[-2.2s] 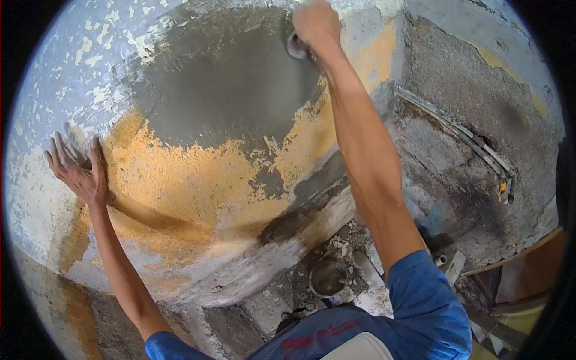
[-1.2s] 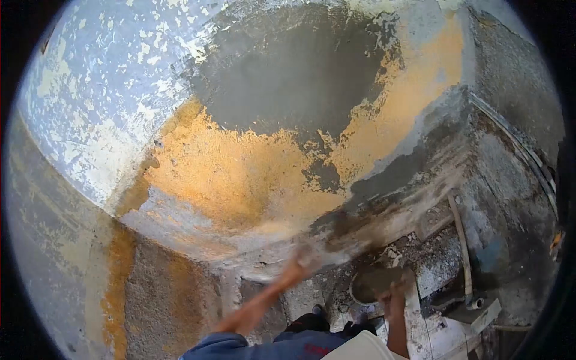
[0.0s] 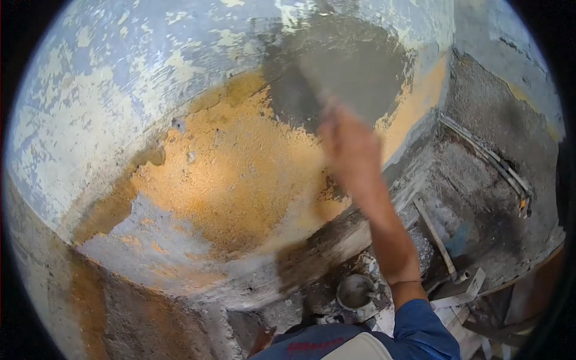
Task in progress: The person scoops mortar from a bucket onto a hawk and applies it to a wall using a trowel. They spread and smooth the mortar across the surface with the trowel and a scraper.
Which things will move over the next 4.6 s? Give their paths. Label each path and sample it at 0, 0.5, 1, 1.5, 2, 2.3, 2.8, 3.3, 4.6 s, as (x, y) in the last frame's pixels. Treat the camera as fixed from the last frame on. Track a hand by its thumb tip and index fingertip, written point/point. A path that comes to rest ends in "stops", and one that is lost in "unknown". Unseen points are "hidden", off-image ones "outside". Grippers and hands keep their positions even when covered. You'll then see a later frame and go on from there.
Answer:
flat white and red plastering scraper: (315, 83) (323, 203) (350, 295) (327, 305) (327, 305) (326, 305) (328, 301) (338, 295) (348, 291)
small mortar trowel: (371, 294) (371, 294) (371, 294) (361, 289) (359, 292) (352, 299) (352, 300) (361, 298) (362, 297)
left hand: (279, 328)/(267, 323) (333, 292)/(327, 278) (345, 302)/(346, 301) (320, 309)/(318, 307) (318, 306)/(316, 305) (318, 306)/(316, 305) (320, 301)/(317, 300) (330, 293)/(328, 292) (342, 287)/(341, 286)
right hand: (328, 123)/(325, 105) (328, 214)/(328, 210) (357, 299)/(353, 303) (369, 296)/(369, 291) (356, 299)/(358, 300) (351, 300)/(354, 305) (357, 302)/(357, 307) (366, 304)/(366, 306) (366, 306)/(368, 298)

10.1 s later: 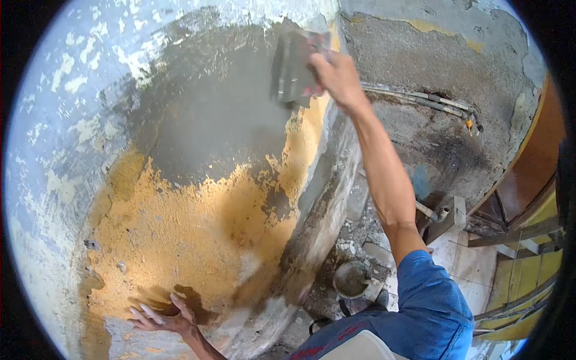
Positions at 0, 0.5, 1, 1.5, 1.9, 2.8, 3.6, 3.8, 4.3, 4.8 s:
flat white and red plastering scraper: (301, 67) (291, 32) (318, 65) (317, 64) (286, 74) (311, 96) (320, 59) (290, 43) (306, 69) (309, 72)
left hand: (164, 291)/(135, 303) (166, 272)/(132, 284) stops
right hand: (314, 59)/(311, 73) (287, 5)/(291, 16) (321, 52)/(324, 63) (323, 56)/(328, 69) (288, 87)/(294, 88) (321, 119)/(317, 101) (322, 53)/(325, 60) (289, 28)/(297, 35) (301, 85)/(303, 82) (310, 94)/(312, 74)

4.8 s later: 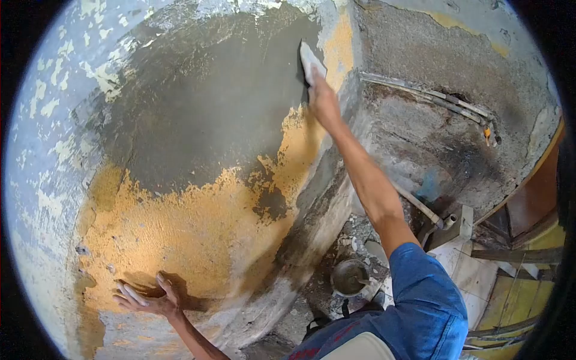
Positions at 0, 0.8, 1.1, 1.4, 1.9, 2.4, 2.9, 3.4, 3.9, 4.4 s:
flat white and red plastering scraper: (311, 63) (332, 77) (317, 63) (329, 117) (328, 129) (284, 100) (304, 46) (305, 27) (296, 44) (253, 76)
left hand: (154, 273)/(122, 284) (161, 268)/(123, 273) (165, 265)/(123, 270) (163, 265)/(122, 272) (164, 265)/(123, 272) (163, 263)/(123, 271) (164, 266)/(122, 273) stops
right hand: (313, 88)/(315, 66) (350, 101)/(342, 83) (329, 82)/(321, 64) (344, 125)/(336, 114) (343, 141)/(333, 128) (292, 123)/(290, 100) (305, 73)/(304, 58) (310, 56)/(306, 38) (304, 76)/(298, 60) (276, 106)/(265, 82)

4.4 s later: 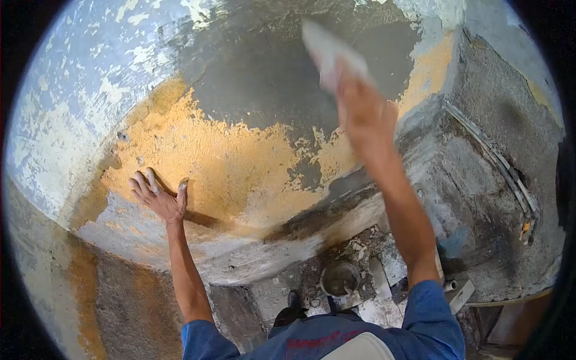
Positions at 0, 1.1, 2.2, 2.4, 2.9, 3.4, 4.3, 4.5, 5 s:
flat white and red plastering scraper: (333, 56) (285, 221) (306, 287) (303, 291) (310, 286) (311, 285) (332, 282) (334, 282) (329, 284)
left hand: (186, 182)/(149, 168) (184, 182)/(150, 169) (297, 291)/(296, 291) (293, 292)/(291, 291) (301, 286)/(299, 284) (302, 284)/(301, 282) (323, 279)/(322, 277) (328, 275)/(327, 274) (322, 276)/(323, 274)
right hand: (343, 90)/(341, 65) (294, 239)/(288, 226) (329, 294)/(334, 292) (346, 293)/(350, 285) (343, 290)/(348, 286) (337, 291)/(340, 292) (345, 300)/(351, 295) (344, 303)/(348, 296) (345, 307)/(349, 300)

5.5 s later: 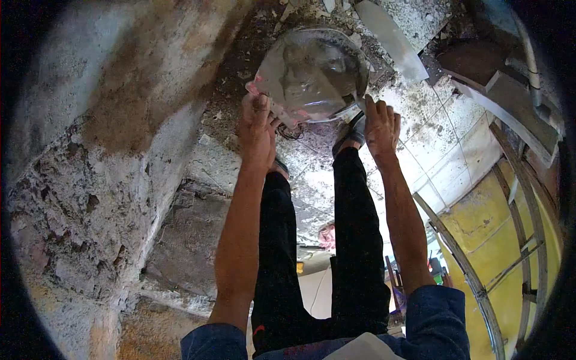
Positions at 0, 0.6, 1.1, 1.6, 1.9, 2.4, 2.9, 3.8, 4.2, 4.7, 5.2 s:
flat white and red plastering scraper: (288, 88) (518, 235) hidden hidden hidden hidden hidden hidden hidden hidden hidden
left hand: (263, 97)/(263, 89) (346, 314)/(322, 202) unknown
right hand: (369, 123)/(369, 98) outside unknown

